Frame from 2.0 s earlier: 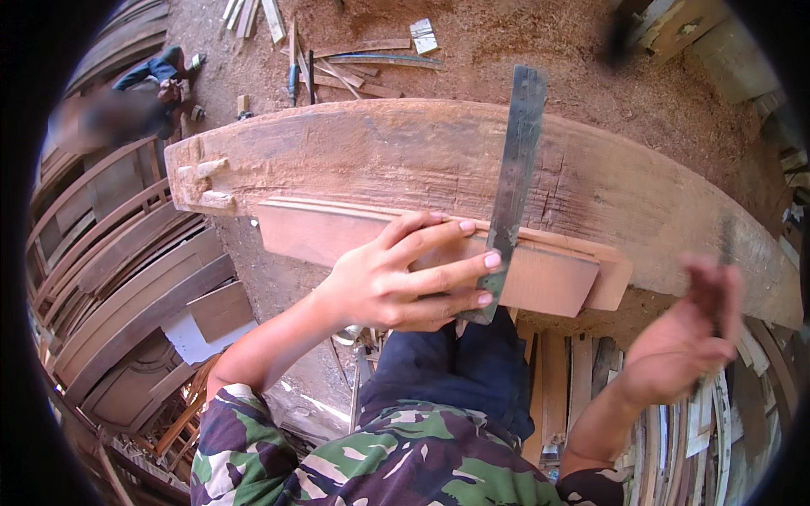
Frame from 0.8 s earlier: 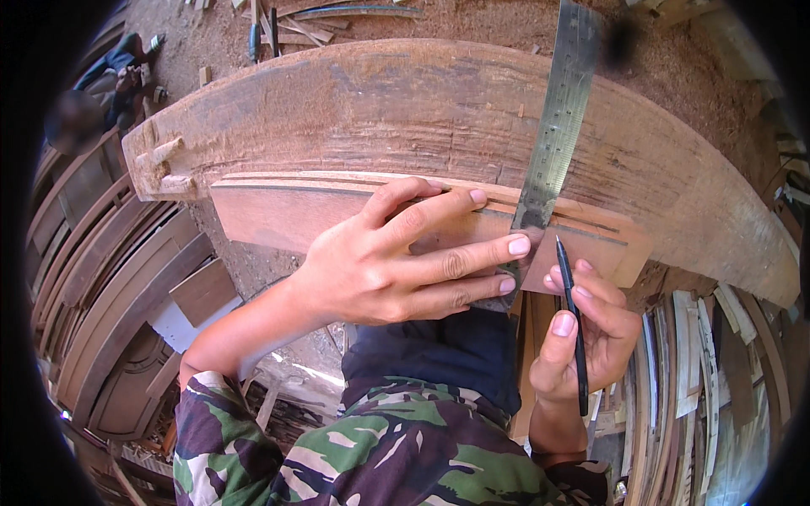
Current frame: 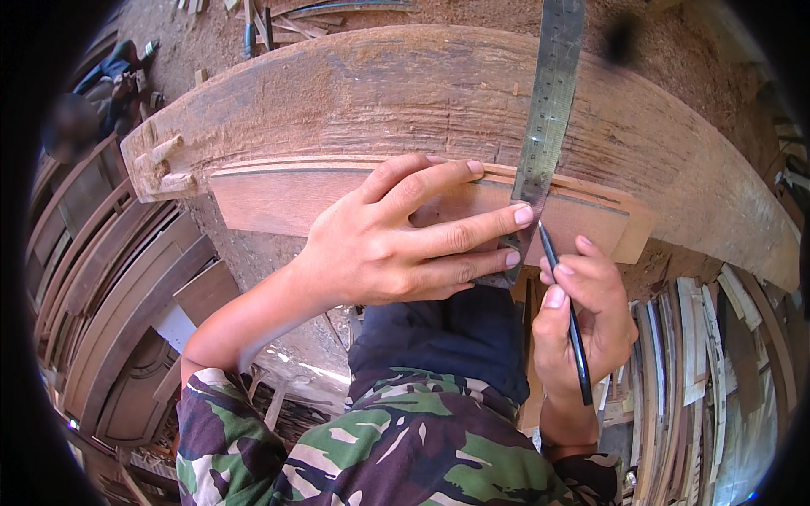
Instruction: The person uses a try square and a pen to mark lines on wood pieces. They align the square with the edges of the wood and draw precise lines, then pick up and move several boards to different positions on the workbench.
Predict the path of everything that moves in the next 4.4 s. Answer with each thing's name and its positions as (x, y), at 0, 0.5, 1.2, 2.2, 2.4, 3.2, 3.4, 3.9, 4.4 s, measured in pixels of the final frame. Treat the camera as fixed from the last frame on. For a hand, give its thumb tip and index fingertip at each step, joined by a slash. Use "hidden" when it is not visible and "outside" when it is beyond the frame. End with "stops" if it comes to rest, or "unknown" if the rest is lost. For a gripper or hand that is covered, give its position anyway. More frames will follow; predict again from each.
metal try square: (544, 145) (550, 145) (551, 145) (576, 151) (576, 152) (583, 151) stops
black pen: (571, 314) (592, 305) (585, 293) (619, 311) (621, 307) (612, 299) stops
grooved wooden board: (415, 213) (425, 212) (426, 213) (445, 218) (450, 216) (446, 215) stops
left hand: (464, 269)/(502, 252) (467, 276)/(513, 256) (469, 275)/(513, 255) (490, 288)/(544, 260) (494, 291)/(547, 261) (496, 291)/(549, 259) (497, 292)/(548, 261) (507, 286)/(555, 263) (499, 288)/(552, 261)
right hand: (551, 285)/(559, 268) (579, 287)/(594, 267) (564, 273)/(582, 255) (609, 293)/(622, 274) (612, 288)/(624, 272) (595, 280)/(610, 263) stops

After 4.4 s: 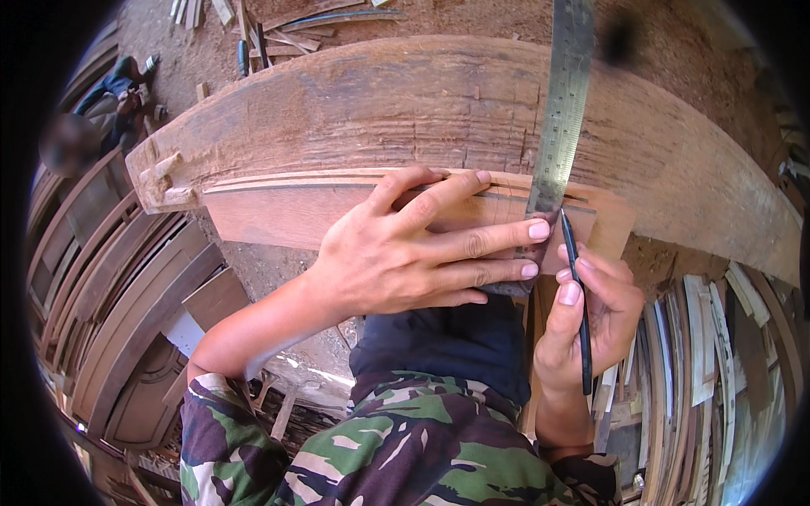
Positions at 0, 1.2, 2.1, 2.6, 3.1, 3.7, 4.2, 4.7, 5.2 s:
metal try square: (557, 149) (533, 154) (703, 220) (712, 227) (720, 274) (705, 301) (701, 292) (644, 227) (557, 174)
black pen: (581, 301) (563, 285) (667, 289) (662, 299) (667, 335) (639, 390) (653, 374) (625, 321) (563, 314)
grooved wooden board: (402, 221) (349, 247) (368, 171) (370, 148) (361, 216) (408, 181) (394, 86) (425, 234) (454, 251)
left hand: (473, 292)/(524, 263) (489, 255)/(529, 234) (366, 112)/(285, 176) (356, 95)/(278, 72) (417, 181)/(524, 114) (565, 326)/(645, 281) (405, 96)/(407, 27) (451, 213)/(461, 138) (476, 289)/(549, 253)
right hand: (564, 283)/(582, 262) (545, 252)/(525, 240) (669, 262)/(659, 250) (667, 275)/(657, 263) (680, 308)/(667, 304) (659, 363)/(645, 360) (668, 340)/(654, 341) (619, 291)/(606, 279) (539, 267)/(522, 277)

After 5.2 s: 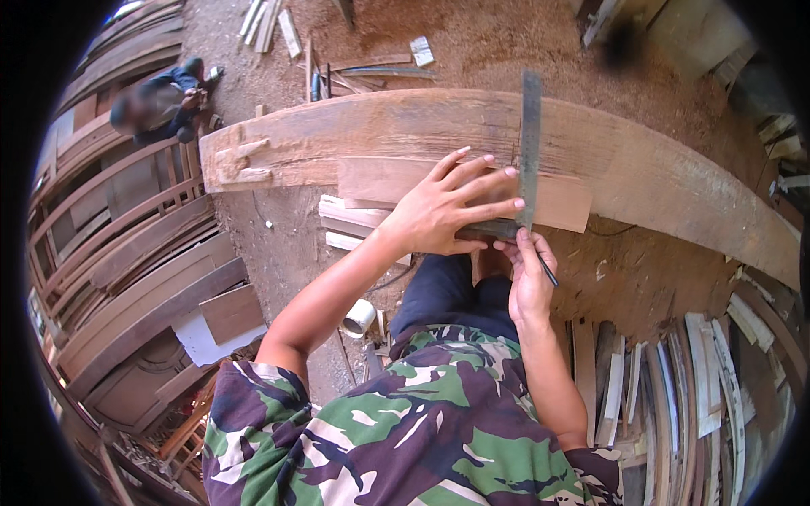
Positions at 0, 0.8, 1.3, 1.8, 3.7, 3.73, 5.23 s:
metal try square: (528, 164) (533, 160) (558, 161) (556, 162) (564, 162) (564, 161) (719, 200)
black pen: (545, 267) (575, 251) (579, 251) (576, 245) (578, 256) (578, 261) (708, 310)
grooved wooden board: (466, 190) (472, 206) (475, 209) (475, 210) (473, 211) (471, 211) (431, 219)
left hand: (481, 247)/(524, 205) (483, 238)/(519, 221) (506, 241)/(541, 224) (506, 244)/(543, 223) (509, 255)/(552, 227) (509, 255)/(552, 226) (210, 82)/(175, 83)
right hand: (524, 230)/(513, 239) (568, 244)/(576, 231) (572, 242)/(586, 232) (567, 236)/(577, 224) (564, 242)/(572, 230) (564, 245)/(572, 232) (732, 270)/(751, 244)

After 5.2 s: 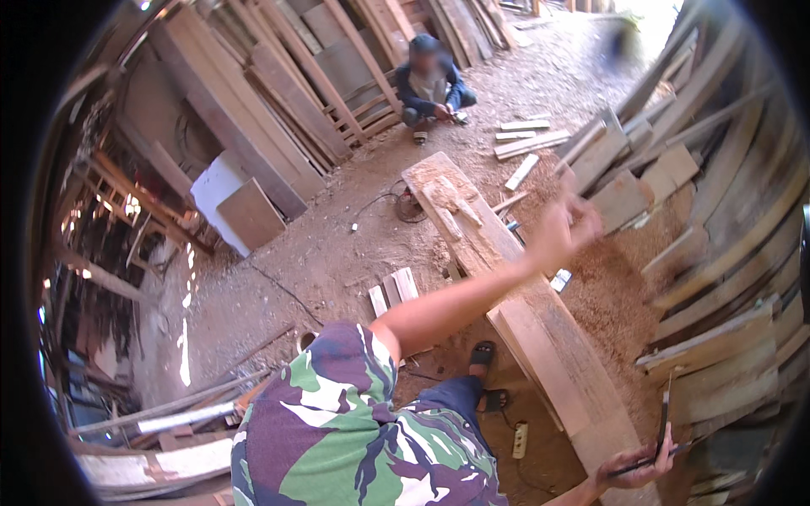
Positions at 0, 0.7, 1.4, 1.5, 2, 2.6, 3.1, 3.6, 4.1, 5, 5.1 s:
metal try square: (663, 420) (624, 478) (619, 475) (618, 468) (566, 471) (563, 449) (546, 401) (547, 407) (545, 416) stops
black pen: (639, 463) outside outside (603, 497) (575, 484) (585, 451) (560, 442) (550, 449) (566, 442) (566, 466) (566, 466)
grooved wooden board: (547, 363) (547, 363) (552, 367) (547, 363) (552, 367) (549, 367) (550, 369) (555, 377) (551, 383) stops
left hand: (586, 231)/(565, 187) (559, 379)/(603, 367) (538, 364)/(543, 358) (538, 354)/(551, 350) (543, 353)/(557, 351) (533, 372)/(561, 353) (570, 362)/(567, 357) (572, 381)/(573, 367) (580, 393)/(588, 374) stops
right hand: (657, 446)/(668, 440) (622, 497)/(627, 494) (613, 492)/(619, 491) (613, 483)/(617, 482) (583, 469)/(586, 469) (587, 437)/(590, 434) (561, 425)/(570, 425) (558, 434)/(564, 435) (570, 428)/(578, 426) (575, 454)/(583, 445) (575, 454)/(582, 445)

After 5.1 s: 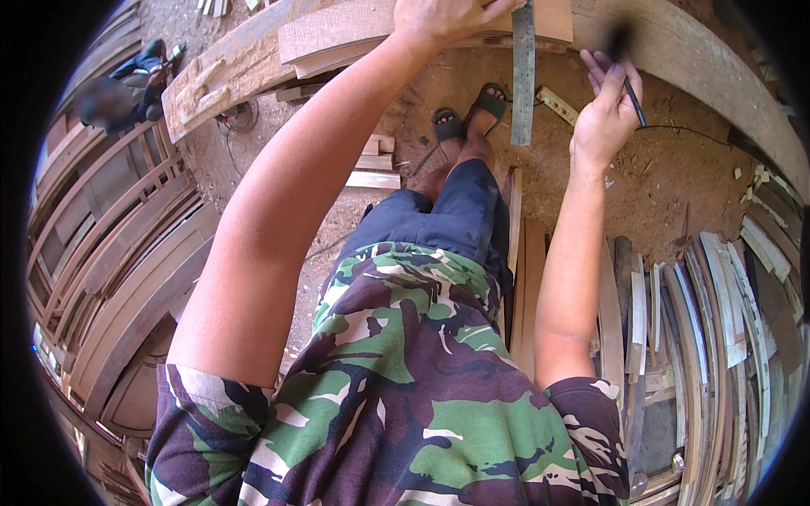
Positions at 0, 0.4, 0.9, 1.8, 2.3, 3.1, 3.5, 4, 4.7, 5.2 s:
metal try square: (523, 63) (523, 61) (525, 56) (529, 57) (532, 60) (532, 57) (532, 55) (535, 48) (626, 43) (647, 83)
black pen: (632, 96) (599, 59) (574, 43) (609, 65) (604, 65) (594, 63) (584, 58) (579, 60) (618, 127) (637, 148)
grooved wooden board: (425, 20) (420, 17) (413, 15) (421, 11) (429, 12) (433, 11) (429, 9) (405, 7) (398, 1) outside
left hand: outside (520, 0)/outside (522, 2)/outside (524, 10)/outside (526, 13)/outside (523, 11)/outside (524, 10)/outside (533, 25)/outside outside (417, 13)/outside
right hand: (620, 69)/(614, 49) (582, 41)/(581, 32) (557, 29)/(558, 21) (586, 47)/(584, 43) (586, 46)/(582, 40) (579, 47)/(577, 37) (568, 44)/(567, 31) (566, 48)/(560, 36) (606, 100)/(593, 98) (643, 117)/(631, 123)

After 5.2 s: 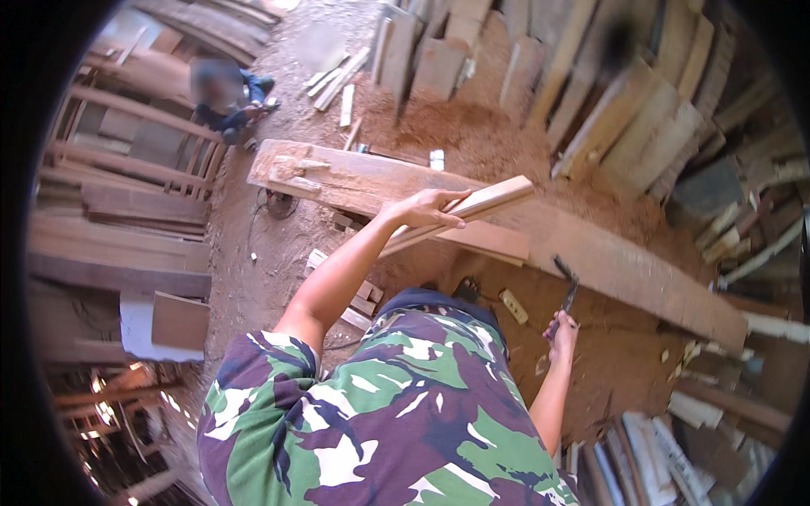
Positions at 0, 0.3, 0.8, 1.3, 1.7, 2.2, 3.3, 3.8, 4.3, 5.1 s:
metal try square: (571, 288) (570, 284) (570, 279) (577, 308) (569, 359) (545, 278) (520, 269) (498, 260) (502, 264) (503, 264)
black pen: (554, 330) hidden hidden hidden hidden (529, 326) (518, 304) (512, 304) (538, 321) (543, 280)
grooved wooden board: (456, 215) (389, 199) (316, 216) (259, 167) (268, 163) stops
left hand: (460, 226)/(469, 193) (401, 178)/(420, 180) (332, 197)/(335, 188) (284, 161)/(269, 148) (280, 171)/(270, 162) (438, 245)/(454, 207) (473, 235)/(478, 202) (494, 228)/(501, 216) (494, 229)/(507, 215) (506, 251)/(508, 215)
right hand: (563, 310)/(554, 314) (562, 301)/(556, 303) (555, 295)/(549, 297) (569, 327)/(563, 327) (552, 369)/(548, 366) (526, 307)/(520, 306) (511, 290)/(504, 290) (505, 290)/(503, 288) (534, 309)/(532, 300) (539, 270)/(537, 263)

